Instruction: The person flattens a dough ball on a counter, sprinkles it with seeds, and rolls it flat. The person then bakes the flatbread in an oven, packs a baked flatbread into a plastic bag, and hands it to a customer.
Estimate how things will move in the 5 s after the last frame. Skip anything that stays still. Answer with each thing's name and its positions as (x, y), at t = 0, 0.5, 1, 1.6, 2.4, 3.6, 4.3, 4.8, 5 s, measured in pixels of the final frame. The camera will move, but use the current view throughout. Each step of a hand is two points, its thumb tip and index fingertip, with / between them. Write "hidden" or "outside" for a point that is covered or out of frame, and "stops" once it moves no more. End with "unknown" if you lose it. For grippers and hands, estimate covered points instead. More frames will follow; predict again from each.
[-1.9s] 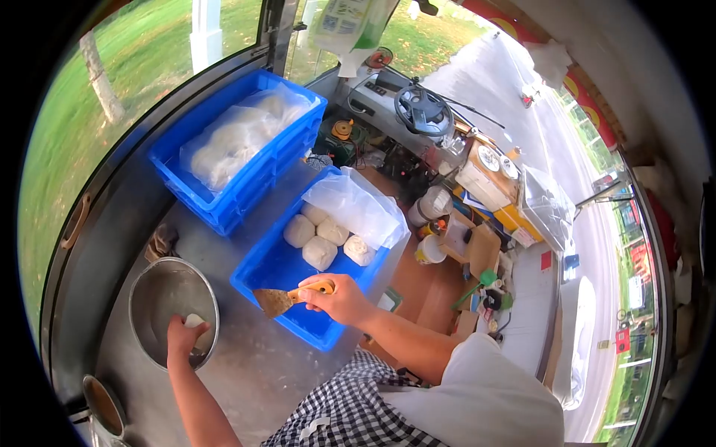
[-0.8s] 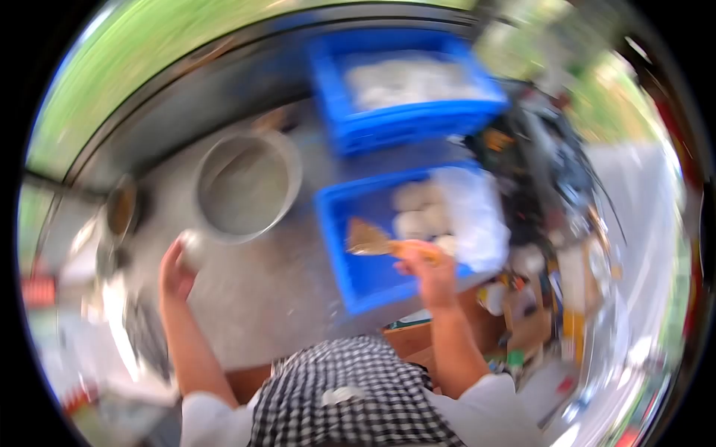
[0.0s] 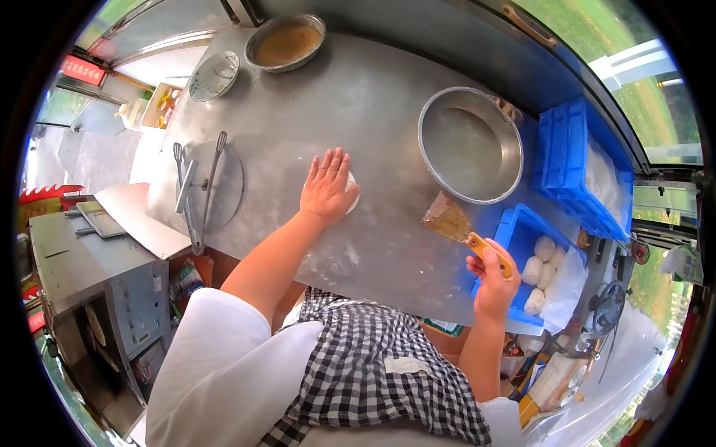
scraper with wooden handle: (469, 237) (431, 231) (405, 213) stops
metal bowl of sesame seeds: (285, 44) (285, 44) (285, 44) (285, 44) (285, 44) (300, 65) (309, 73) stops
left hand: (355, 186)/(345, 155) (361, 214)/(368, 184) (341, 204)/(339, 173) (286, 190)/(276, 166) stops
right hand: (490, 249)/(487, 241) (431, 248)/(441, 235) (396, 256)/(407, 226) (304, 209)/(308, 177) (333, 172)/(325, 180) (321, 85)/(323, 100) (306, 55)/(294, 66) (346, 171)/(335, 183) (369, 156)/(355, 164)

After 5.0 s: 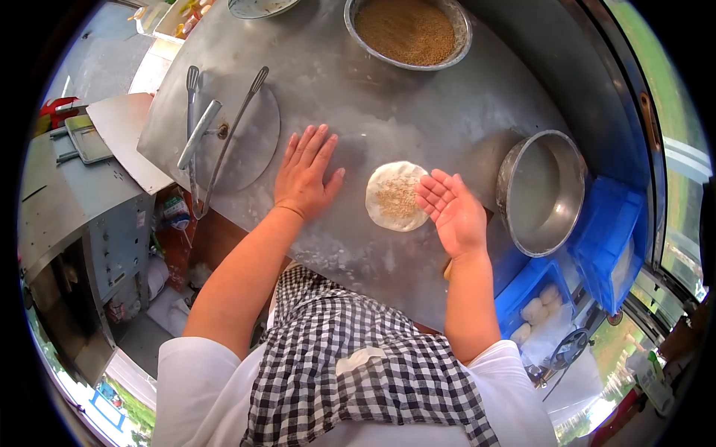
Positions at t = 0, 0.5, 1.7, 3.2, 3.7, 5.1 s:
left hand: (337, 170)/(334, 136) (337, 170)/(335, 135) (339, 168)/(338, 135) (421, 250)/(443, 223) (386, 242)/(399, 202) (377, 251)/(388, 207)
right hand: (458, 176)/(433, 174) (479, 173)/(450, 168) (404, 190)/(380, 188) (480, 244)/(463, 236) (423, 187)/(415, 184) (444, 231)/(439, 211)

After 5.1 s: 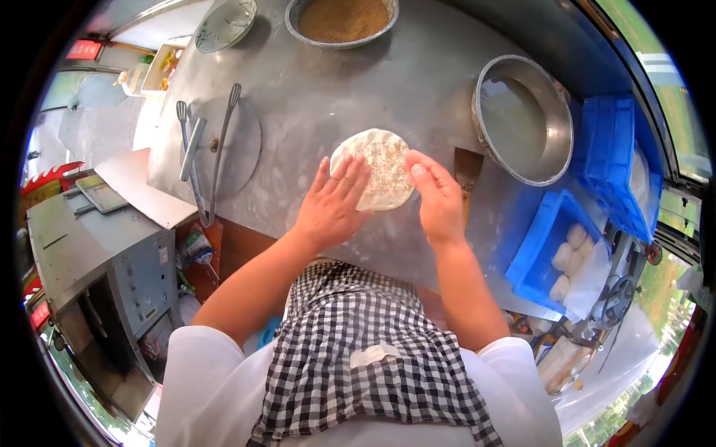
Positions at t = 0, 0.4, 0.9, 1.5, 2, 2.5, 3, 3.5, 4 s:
round metal press with handle: (216, 146) (216, 146) (216, 146) (216, 146) (215, 147) (209, 133) (312, 158) (383, 176) (378, 178)
metal tongs: (207, 156) (207, 156) (207, 156) (207, 156) (212, 157) (205, 154) (305, 157) (381, 170) (342, 173)
left hand: (369, 213)/(365, 165) (379, 235)/(385, 195) (349, 200)/(342, 158) (226, 175)/(204, 157) (199, 144)/(190, 136) (190, 130)/(184, 122) (303, 157)/(299, 141) (380, 171)/(382, 153) (298, 209)/(295, 204)
right hand: (418, 166)/(412, 153) (427, 154)/(416, 151) (503, 133)/(509, 125) (385, 163)/(383, 152) (428, 174)/(442, 155) (450, 202)/(467, 178) (438, 199)/(456, 174) (447, 210)/(465, 187) (450, 205)/(464, 184)

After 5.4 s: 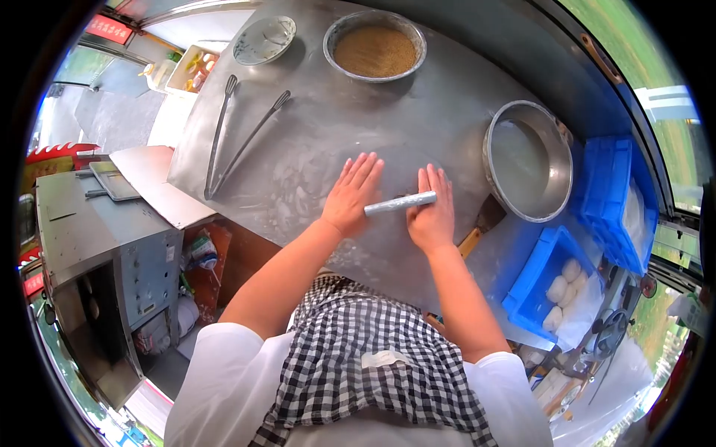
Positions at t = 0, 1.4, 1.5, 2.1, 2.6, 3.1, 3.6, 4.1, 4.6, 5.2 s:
left hand: (378, 195)/(379, 161) (399, 188)/(391, 154) (400, 186)/(392, 151) (392, 187)/(391, 154) (392, 181)/(389, 146) (399, 210)/(397, 169) (400, 211)/(398, 171) (401, 208)/(396, 165) (397, 194)/(392, 155) unknown
right hand: (413, 198)/(423, 172) (408, 187)/(421, 158) (407, 186)/(422, 158) (410, 182)/(424, 154) (411, 184)/(426, 157) (415, 186)/(427, 161) (418, 190)/(428, 166) (417, 184)/(429, 160) (417, 187)/(430, 162) (413, 182)/(427, 157)

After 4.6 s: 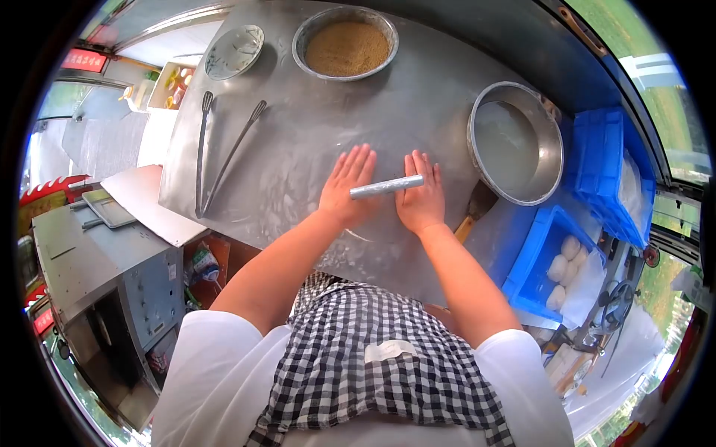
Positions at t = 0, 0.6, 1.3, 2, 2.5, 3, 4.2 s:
round metal press with handle: (386, 192) (385, 192) (386, 187) (383, 199) (381, 186) (273, 125) (212, 163)
right hand: (402, 181)/(412, 154) (397, 177)/(409, 150) (398, 176)/(410, 147) (395, 200)/(413, 175) (427, 216)/(449, 190) (435, 206)/(451, 187) (417, 186)/(419, 184)

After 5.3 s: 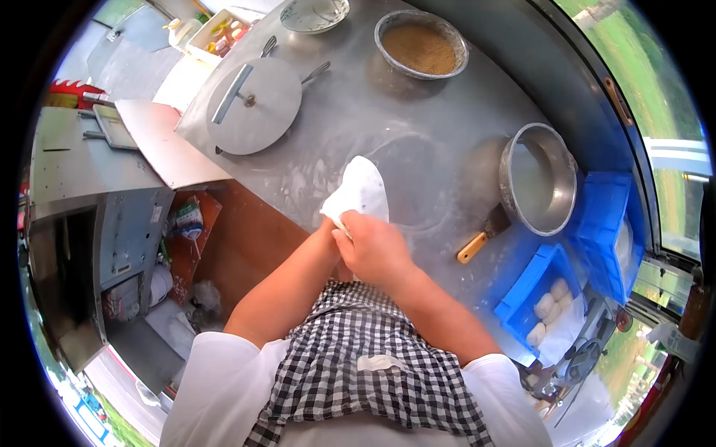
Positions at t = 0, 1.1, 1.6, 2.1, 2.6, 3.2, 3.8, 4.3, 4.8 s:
white dough / flatbread: (358, 196) (106, 321) (58, 309) (74, 291) (68, 292) (72, 283) (66, 286) stops
left hand: (358, 184)/(370, 178) (109, 308)/(111, 305) (60, 301)/(61, 297) (76, 284)/(73, 278) (70, 271)/(65, 266) (73, 268)/(67, 268) (69, 270)/(63, 266) (86, 297)/(77, 292) (88, 299)/(76, 290)
right hand: (339, 235)/(347, 230) (172, 306)/(174, 297) (125, 256)/(129, 251) (107, 261)/(110, 256) (106, 268)/(107, 265) (110, 258)/(112, 252) (109, 261)/(111, 255) (111, 262)/(115, 256) (113, 264)/(117, 258)

